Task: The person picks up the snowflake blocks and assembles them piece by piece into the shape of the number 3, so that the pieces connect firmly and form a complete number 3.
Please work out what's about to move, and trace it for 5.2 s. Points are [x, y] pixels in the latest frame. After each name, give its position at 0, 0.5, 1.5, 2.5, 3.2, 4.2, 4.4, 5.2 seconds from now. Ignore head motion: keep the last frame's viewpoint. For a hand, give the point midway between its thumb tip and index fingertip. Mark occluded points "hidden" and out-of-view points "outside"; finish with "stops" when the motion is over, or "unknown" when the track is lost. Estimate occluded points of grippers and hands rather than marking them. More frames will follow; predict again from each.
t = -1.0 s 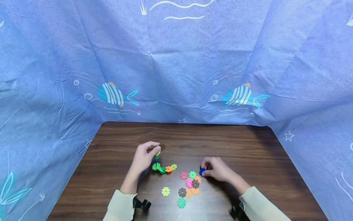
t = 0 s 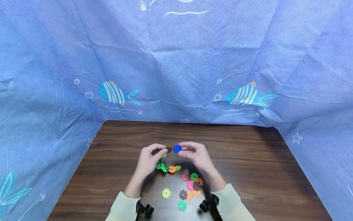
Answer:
multicolored snowflake block assembly: [162, 166] [162, 166] [165, 167] [161, 164] [169, 161] [169, 162] [168, 162] [168, 155]
blue snowflake block: [177, 149] [176, 150] [177, 152] [173, 148] [181, 151] [191, 148] [192, 146] [189, 138]
left hand: [167, 150] [167, 150] [170, 152] [165, 148] [168, 151] [156, 163] [159, 157] [165, 152]
right hand: [179, 150] [178, 150] [178, 152] [181, 150] [175, 155] [181, 145] [180, 144] [177, 138]

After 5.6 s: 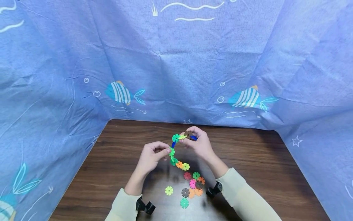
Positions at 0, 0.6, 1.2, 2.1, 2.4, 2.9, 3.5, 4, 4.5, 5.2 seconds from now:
multicolored snowflake block assembly: [173, 153] [172, 153] [172, 155] [163, 160] [162, 161] [162, 162] [162, 162] [163, 163] [163, 162] [168, 157]
blue snowflake block: [194, 138] [192, 141] [191, 141] [177, 144] [176, 146] [176, 147] [176, 147] [176, 148] [177, 148] [179, 150]
red snowflake block: [187, 176] [187, 176] [187, 176] [187, 176] [187, 176] [187, 176] [188, 173] [188, 154] [183, 146] [183, 147]
left hand: [170, 150] [169, 149] [169, 148] [164, 150] [162, 150] [163, 152] [163, 152] [163, 152] [165, 153] [169, 149]
right hand: [183, 138] [178, 141] [178, 143] [186, 148] [193, 168] [188, 174] [189, 173] [188, 157] [184, 147] [181, 149]

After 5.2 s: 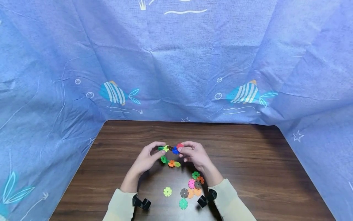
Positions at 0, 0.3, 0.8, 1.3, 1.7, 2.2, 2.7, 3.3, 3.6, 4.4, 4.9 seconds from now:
multicolored snowflake block assembly: [165, 158] [166, 154] [163, 158] [161, 165] [161, 166] [161, 167] [163, 163] [163, 171] [163, 171] [158, 169] [158, 169]
red snowflake block: [180, 147] [179, 147] [180, 147] [178, 149] [177, 148] [177, 148] [181, 146] [181, 153] [182, 155] [178, 155] [178, 156]
brown snowflake block: [198, 185] [198, 185] [198, 185] [198, 185] [198, 185] [198, 185] [198, 185] [198, 185] [198, 185] [197, 185] [199, 176]
right hand: [178, 149] [177, 150] [179, 149] [178, 151] [179, 151] [178, 151] [182, 149] [183, 156] [184, 159] [194, 184] [199, 177]

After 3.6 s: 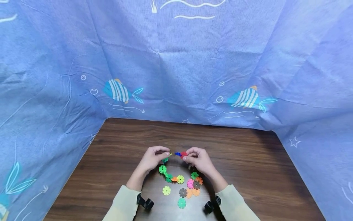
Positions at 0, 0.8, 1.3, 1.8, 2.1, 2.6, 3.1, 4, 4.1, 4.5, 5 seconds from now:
red snowflake block: [184, 155] [180, 154] [180, 155] [180, 157] [180, 158] [179, 160] [179, 161] [178, 161] [178, 160] [179, 162] [181, 158]
brown snowflake block: [197, 185] [196, 184] [198, 176] [191, 151] [174, 142] [169, 147] stops
right hand: [185, 159] [193, 183] [199, 177] [190, 152] [175, 142] [168, 147] [168, 149] [170, 147] [169, 147] [169, 148] [173, 144]

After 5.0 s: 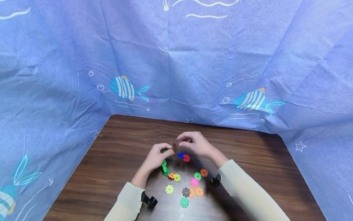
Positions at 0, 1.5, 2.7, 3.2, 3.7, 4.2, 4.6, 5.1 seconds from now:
blue snowflake block: [181, 155] [182, 151] [181, 151] [182, 149] [179, 148] [179, 147] stops
red snowflake block: [186, 158] [188, 152] [187, 152] [188, 150] [185, 148] stops
orange snowflake block: [204, 173] [181, 137] [168, 142] [170, 141] [167, 140] stops
green snowflake block: [197, 176] [197, 176] [197, 176] [197, 176] [197, 176] [198, 176] [199, 177] [201, 151]
left hand: [174, 152] [173, 150] [172, 150] [172, 147] [167, 143] [166, 142] stops
right hand: [178, 143] [182, 137] [168, 140] [168, 139] [186, 143] [197, 174] [200, 177] [201, 152]

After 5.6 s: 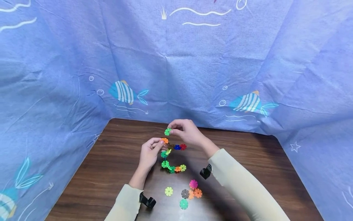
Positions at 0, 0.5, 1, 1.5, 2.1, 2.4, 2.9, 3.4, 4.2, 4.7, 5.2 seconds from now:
blue snowflake block: [177, 147] [177, 149] [177, 154] [175, 155] [179, 155] [180, 153] [176, 150] [177, 150] [176, 153] stops
red snowflake block: [183, 147] [183, 150] [183, 155] [181, 158] [185, 156] [186, 154] [182, 151] [183, 150] [182, 154] stops
green snowflake block: [168, 132] [164, 135] [164, 137] stops
pink snowflake block: [194, 184] [194, 184] [194, 184] [194, 184] [194, 184] [194, 184] [194, 184] [193, 183] [172, 129] [166, 131] [164, 133]
right hand: [168, 132] [165, 135] [165, 137] [164, 137] [165, 138] [179, 133] [195, 176] [194, 185] [172, 129] [166, 131] [164, 133]

